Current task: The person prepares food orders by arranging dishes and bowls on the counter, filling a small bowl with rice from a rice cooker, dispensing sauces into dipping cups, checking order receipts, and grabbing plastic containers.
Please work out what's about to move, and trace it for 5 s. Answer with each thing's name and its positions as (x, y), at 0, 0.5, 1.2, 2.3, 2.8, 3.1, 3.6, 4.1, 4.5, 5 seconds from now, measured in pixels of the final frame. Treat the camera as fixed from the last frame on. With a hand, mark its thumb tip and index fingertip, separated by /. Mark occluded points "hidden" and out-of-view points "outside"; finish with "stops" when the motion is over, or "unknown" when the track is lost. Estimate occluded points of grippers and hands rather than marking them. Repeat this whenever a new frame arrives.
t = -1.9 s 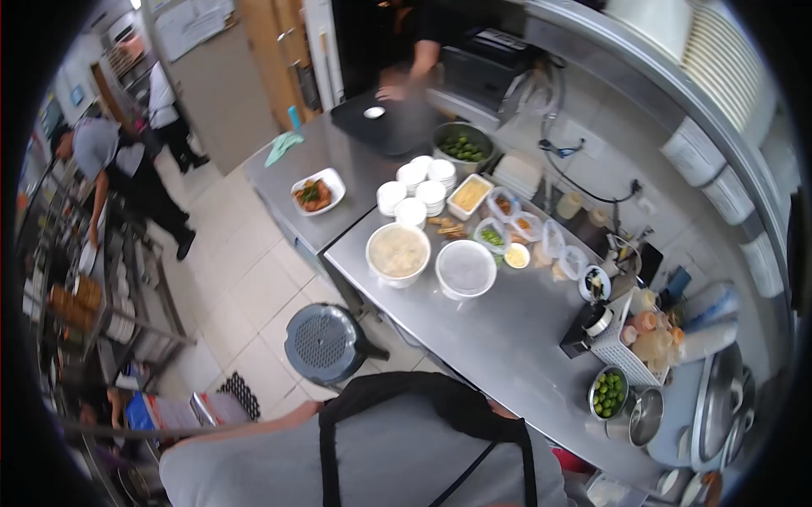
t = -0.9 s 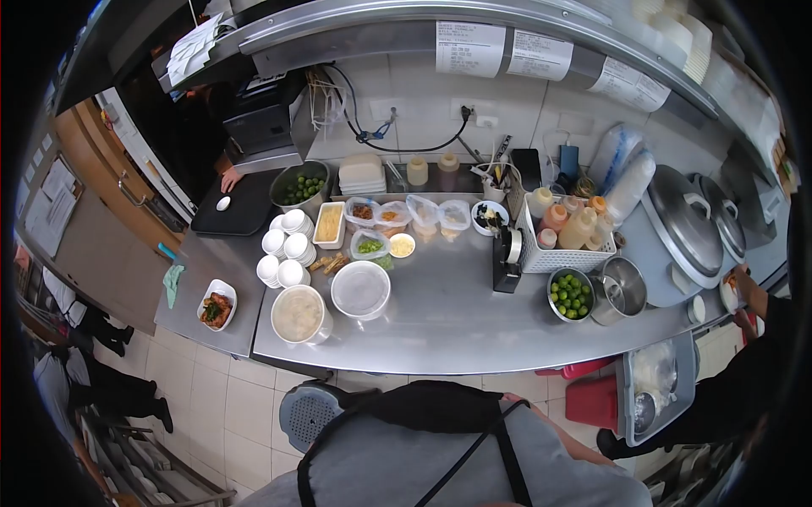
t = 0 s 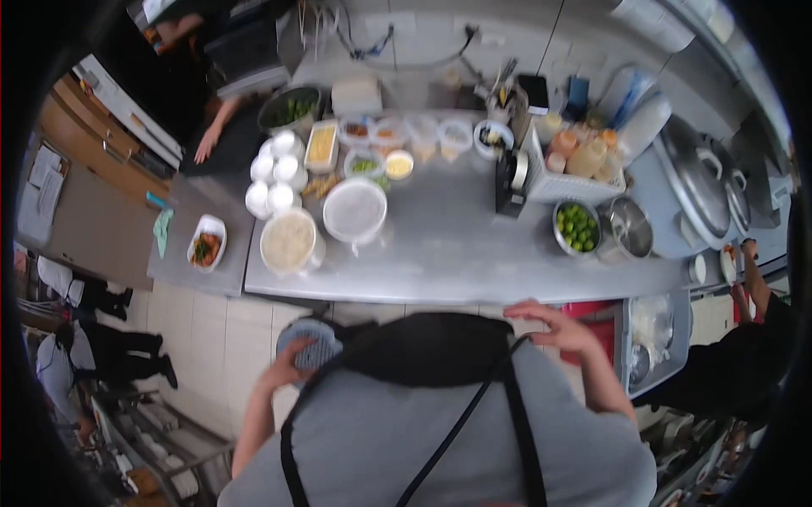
white square dish of fried chicken with herbs: (207, 243) (207, 243) (207, 243) (207, 243) (207, 243) (207, 243) (207, 243) (206, 239) (188, 205) (323, 167)
left hand: (313, 375)/(312, 341) (339, 362)/(348, 339) (305, 376)/(306, 377) (399, 419)/(404, 416) (326, 414)/(337, 412) (265, 320)/(274, 312) (216, 279)/(221, 276) (204, 259)/(210, 255) (179, 235)/(183, 226) (291, 198)/(299, 186)
right hand: (525, 344)/(510, 316) (527, 333)/(523, 325) (531, 381)/(535, 378) (521, 349)/(524, 341) (476, 353)/(477, 344) (484, 335)/(470, 330) (387, 239)/(371, 218) (392, 222)/(400, 203) (643, 236)/(649, 242) (632, 229)/(632, 231)

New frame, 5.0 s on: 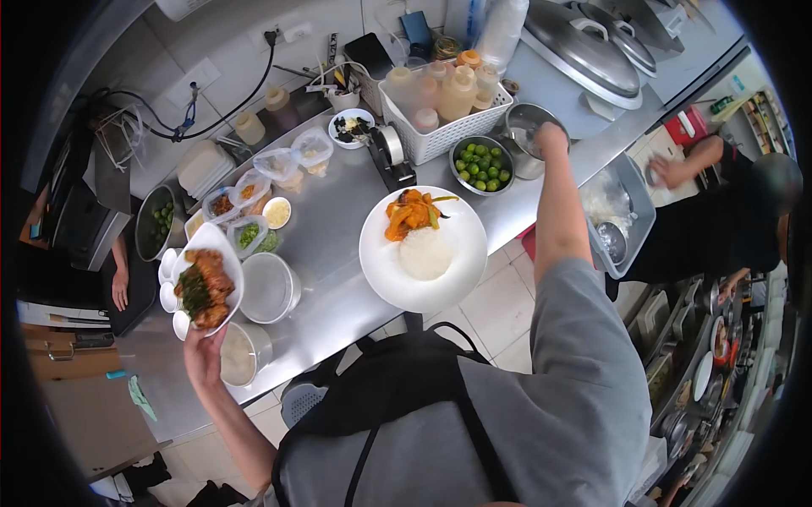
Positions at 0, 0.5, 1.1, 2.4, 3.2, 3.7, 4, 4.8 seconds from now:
white square dish of fried chicken with herbs: (207, 280) (294, 241) (307, 269) (285, 274) (191, 397) (194, 414) (178, 401) (177, 397)
metal spoon: (524, 150) (527, 151) (291, 245) (522, 151) hidden hidden hidden hidden
left hand: (202, 328)/(202, 309) (264, 281)/(269, 259) (275, 298)/(286, 275) (260, 315)/(265, 289) (211, 434)/(203, 415) (214, 434)/(209, 423) (193, 416)/(191, 407) (194, 415)/(187, 405)
right hand: (540, 135)/(541, 136) (541, 162)/(535, 148) (355, 255)/(321, 252) (553, 151)/(541, 130) (302, 215)/(296, 207) (157, 362)/(153, 359) (152, 387)/(150, 383) (151, 384)/(149, 380)

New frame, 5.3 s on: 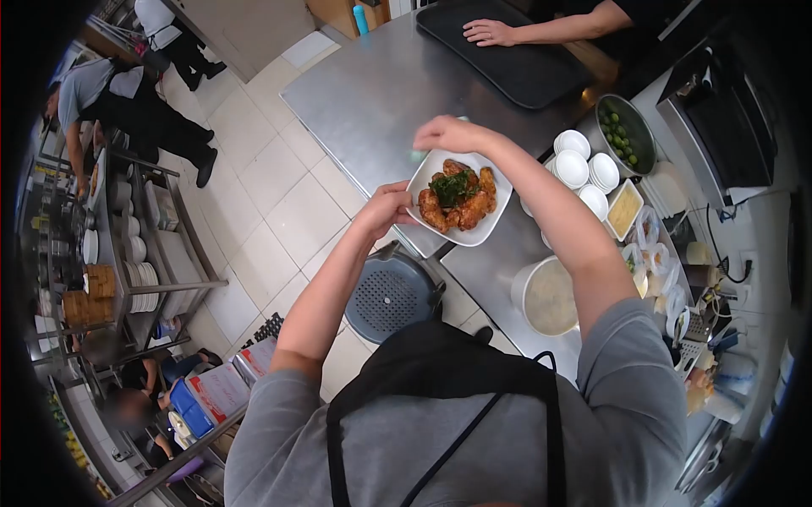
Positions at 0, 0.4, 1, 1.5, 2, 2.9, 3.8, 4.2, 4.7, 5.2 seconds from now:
white square dish of fried chicken with herbs: (458, 194) (460, 212) (463, 200) (407, 212) (521, 258) (645, 399) (644, 386) (577, 260) (437, 160) (487, 176)
mint green cloth: (420, 152) (436, 135) (445, 141) (445, 181) (656, 288) (651, 411) (594, 415) (641, 392) (648, 383) (648, 383)
left hand: (411, 201)/(425, 190) (411, 211)/(422, 203) (419, 210)/(429, 196) (361, 232)/(369, 218) (448, 273)/(462, 249) (609, 383)/(620, 365) (612, 381)/(620, 367) (525, 275)/(533, 251) (417, 180)/(416, 171) (513, 197)/(509, 172)
right hand: (420, 149)/(419, 149) (423, 191)/(421, 180) (485, 164)/(488, 154) (463, 175)/(455, 170) (674, 296)/(673, 268) (671, 396)/(669, 377) (638, 382)/(637, 366) (664, 374)/(657, 363) (742, 375)/(750, 374) (756, 370)/(768, 364)

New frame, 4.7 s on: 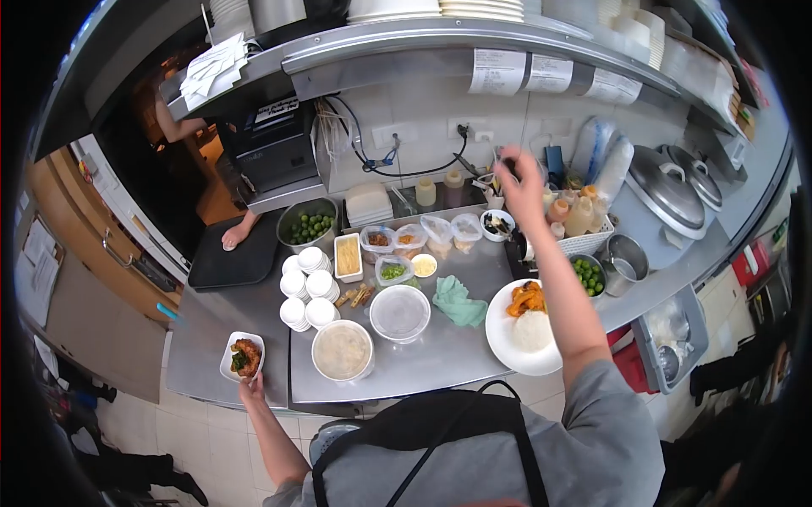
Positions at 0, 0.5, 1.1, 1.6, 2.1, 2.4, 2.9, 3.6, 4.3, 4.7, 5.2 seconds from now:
white square dish of fried chicken with herbs: (242, 356) (254, 240) stops
printed order receipt: (497, 72) (474, 111) (231, 149) hidden hidden hidden hidden hidden hidden hidden hidden
large white plate of rice and orange stir-fry: (527, 327) (527, 327) (527, 327) (527, 327) (527, 327) (532, 327) (492, 322) (469, 293) stops
paper bowl of orange food chunks: hidden (614, 306) (614, 306) (614, 306) (614, 306) (614, 306) (614, 306) (614, 306) (614, 306) (617, 306) (532, 329)
left hand: (247, 375)/(247, 371) (257, 337)/(249, 328) (206, 154)/(207, 141) (207, 6)/(207, 6) (226, 84)/(220, 54) (399, 311)/(394, 291) (403, 344)/(407, 325) (370, 370)/(374, 350) (532, 352)/(533, 342) (601, 314)/(594, 315) (526, 338)/(523, 331)
right hand: (497, 169)/(504, 153) (483, 148)/(481, 127) (453, 284)/(442, 266) (511, 299)/(513, 276) (596, 304)/(603, 289) (578, 335)/(584, 328) (529, 346)/(530, 337) (526, 307)/(535, 300) (636, 318)/(636, 323) (636, 315)/(636, 323) (613, 292)/(611, 285)

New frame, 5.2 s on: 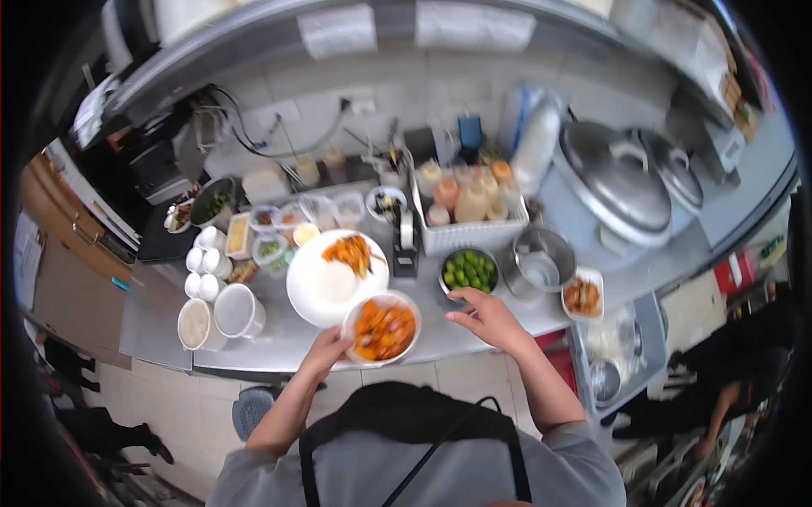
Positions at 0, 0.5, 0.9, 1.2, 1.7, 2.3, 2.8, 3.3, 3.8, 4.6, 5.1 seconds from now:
paper bowl of orange food chunks: (382, 330) (281, 343) (285, 335) (285, 332) (280, 335) (288, 342) (291, 341) (276, 335) stops
translucent round plastic lid: hidden hidden hidden (262, 175) (279, 333) (288, 341) (291, 340) (276, 334) stops
left hand: (352, 341)/(358, 332) (262, 361)/(260, 362) (265, 349)/(263, 352) (258, 342)/(264, 345) (249, 334)/(254, 329) (260, 325)/(268, 325) (262, 320)/(272, 329) (259, 322)/(258, 316) (410, 268)/(417, 270) (362, 253)/(363, 243) (256, 319)/(246, 302)
right hand: (454, 313)/(460, 301) outside outside (283, 134)/(304, 89) (286, 310)/(285, 297) (278, 312)/(279, 311) (280, 312)/(283, 313) (364, 273)/(366, 262) (413, 247)/(413, 250) (386, 365)/(389, 365) (326, 367)/(334, 363)

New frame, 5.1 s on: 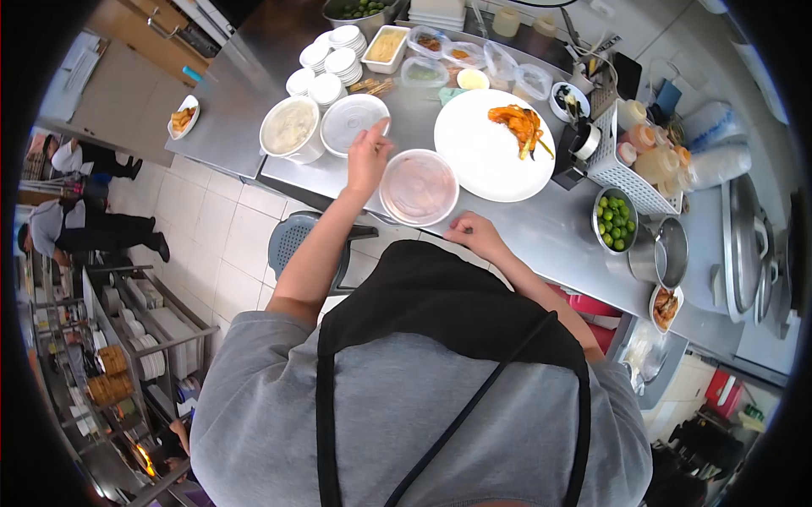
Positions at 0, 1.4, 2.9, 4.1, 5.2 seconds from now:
large white plate of rice and orange stir-fry: (495, 144) (495, 144) (488, 139) (496, 146) (471, 150)
paper bowl of orange food chunks: (419, 189) (410, 154) (346, 104) stops
translucent round plastic lid: (419, 188) (411, 153) (342, 99) stops
white square dish of golden fried pieces: (184, 118) (184, 118) (182, 116) (183, 170) (527, 227)
left hand: (387, 147)/(387, 121) (295, 209)/(297, 208) (178, 126)/(177, 121) (178, 196)/(182, 189) (499, 236)/(505, 227)
right hand: (448, 236)/(455, 234) (450, 157)/(441, 149) (501, 189)/(512, 196) (534, 193)/(551, 177) (605, 295)/(605, 287)

